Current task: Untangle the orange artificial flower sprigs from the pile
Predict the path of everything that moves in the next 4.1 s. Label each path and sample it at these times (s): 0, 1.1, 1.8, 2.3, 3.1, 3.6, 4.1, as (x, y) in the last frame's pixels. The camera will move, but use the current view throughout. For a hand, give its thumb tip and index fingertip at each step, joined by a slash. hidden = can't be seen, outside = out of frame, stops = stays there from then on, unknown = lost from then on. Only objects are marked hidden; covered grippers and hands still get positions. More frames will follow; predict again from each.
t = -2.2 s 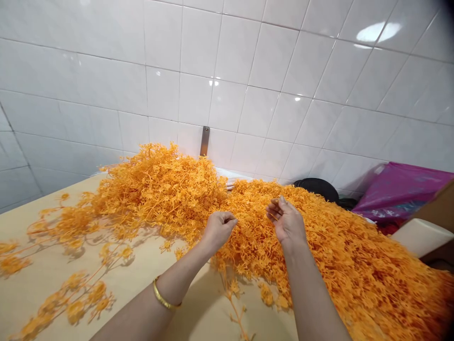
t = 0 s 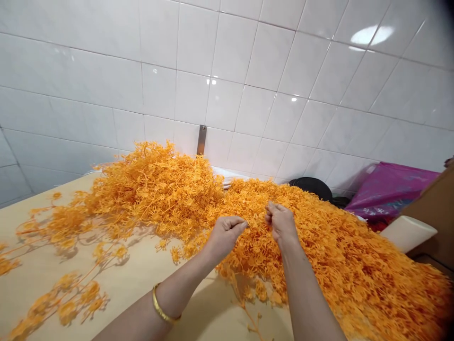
orange artificial flower sprig: (240, 267) (231, 266) (231, 263) (222, 261) (237, 248) (252, 245) (245, 250)
left hand: (246, 223)/(246, 233) (239, 216)/(240, 226) (230, 201)/(232, 203) (215, 190)/(220, 189) (212, 188)/(227, 196) (206, 194)/(236, 203) (237, 226)/(247, 225)

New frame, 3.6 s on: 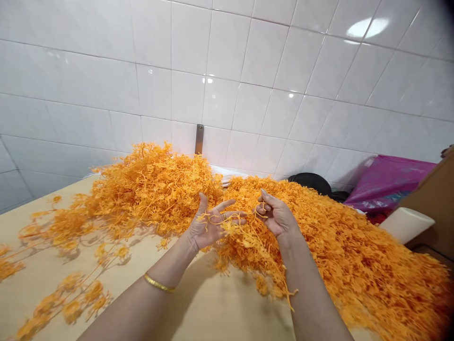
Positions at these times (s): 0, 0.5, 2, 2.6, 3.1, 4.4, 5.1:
orange artificial flower sprig: (252, 242) (245, 246) (231, 248) (232, 255) (219, 257) (217, 250) (203, 241)
left hand: (205, 192)/(236, 200) (237, 223)/(247, 221) (224, 210)/(224, 210) (228, 214)/(224, 211) (236, 216)/(231, 214) (235, 213)/(231, 222) (219, 203)/(217, 212)
right hand: (262, 189)/(263, 200) (276, 189)/(274, 198) (228, 230)/(228, 233) (246, 202)/(242, 203) (238, 211)/(235, 200) (266, 191)/(265, 201) (251, 194)/(251, 194)

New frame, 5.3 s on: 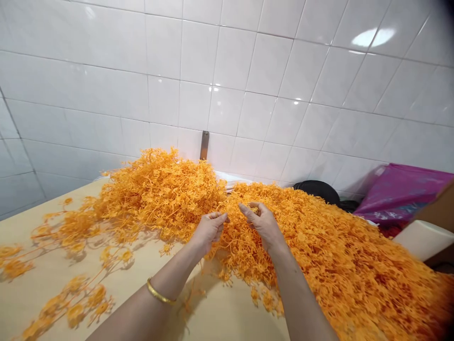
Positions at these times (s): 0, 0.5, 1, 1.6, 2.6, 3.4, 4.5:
orange artificial flower sprig: (209, 251) (208, 253) (210, 261) (212, 266) (220, 272) (222, 269) (206, 253)
left hand: (230, 213)/(226, 222) (225, 216)/(222, 226) (237, 219)/(228, 225) (233, 224)/(225, 229) (238, 226)/(237, 229) (243, 229)/(237, 235) (234, 222)/(227, 228)
right hand: (244, 206)/(248, 207) (309, 198)/(307, 200) (237, 217)/(235, 211) (298, 195)/(305, 191) (252, 204)/(254, 212) (282, 200)/(287, 203) (312, 203)/(311, 207)

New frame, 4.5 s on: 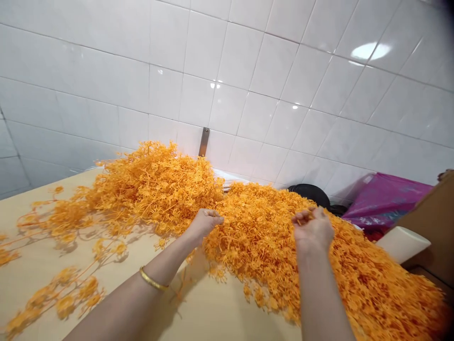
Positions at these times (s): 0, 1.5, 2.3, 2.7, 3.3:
orange artificial flower sprig: (202, 248) (219, 246) (216, 254) (198, 250) (194, 223)
left hand: (231, 220)/(224, 225) (228, 209)/(225, 232) (235, 214)/(229, 231) (220, 198)/(221, 211) (218, 169)/(220, 184)
right hand: (307, 204)/(306, 208) (233, 235)/(235, 233) (277, 200)/(277, 207) (283, 200)/(287, 201) (281, 199)/(272, 197)

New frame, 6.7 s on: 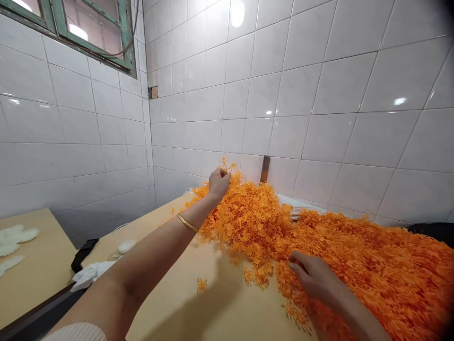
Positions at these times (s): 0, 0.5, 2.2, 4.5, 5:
orange artificial flower sprig: hidden (294, 270) (405, 257) hidden hidden
slender orange flower sprig: hidden hidden (188, 251) (179, 271) (183, 253)
left hand: (231, 174)/(227, 177) (306, 237)/(301, 242) (213, 230)/(206, 223) outside/(281, 293) (197, 269)/(192, 250)
right hand: (290, 260)/(293, 270) (276, 252)/(275, 248) (441, 245)/(451, 243) unknown

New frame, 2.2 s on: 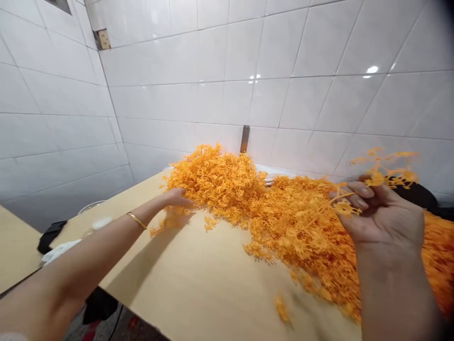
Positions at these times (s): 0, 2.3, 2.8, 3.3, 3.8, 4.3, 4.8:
orange artificial flower sprig: (344, 199) hidden hidden (339, 207) (290, 220) (269, 222) (228, 196)
slender orange flower sprig: (169, 221) (159, 237) (163, 223) (160, 229) stops
left hand: (194, 201)/(187, 195) (252, 274)/(252, 240) (180, 234)/(175, 220) (221, 223)/(221, 223) (254, 198)/(278, 205) (251, 207)/(252, 199) (215, 178)/(219, 179)

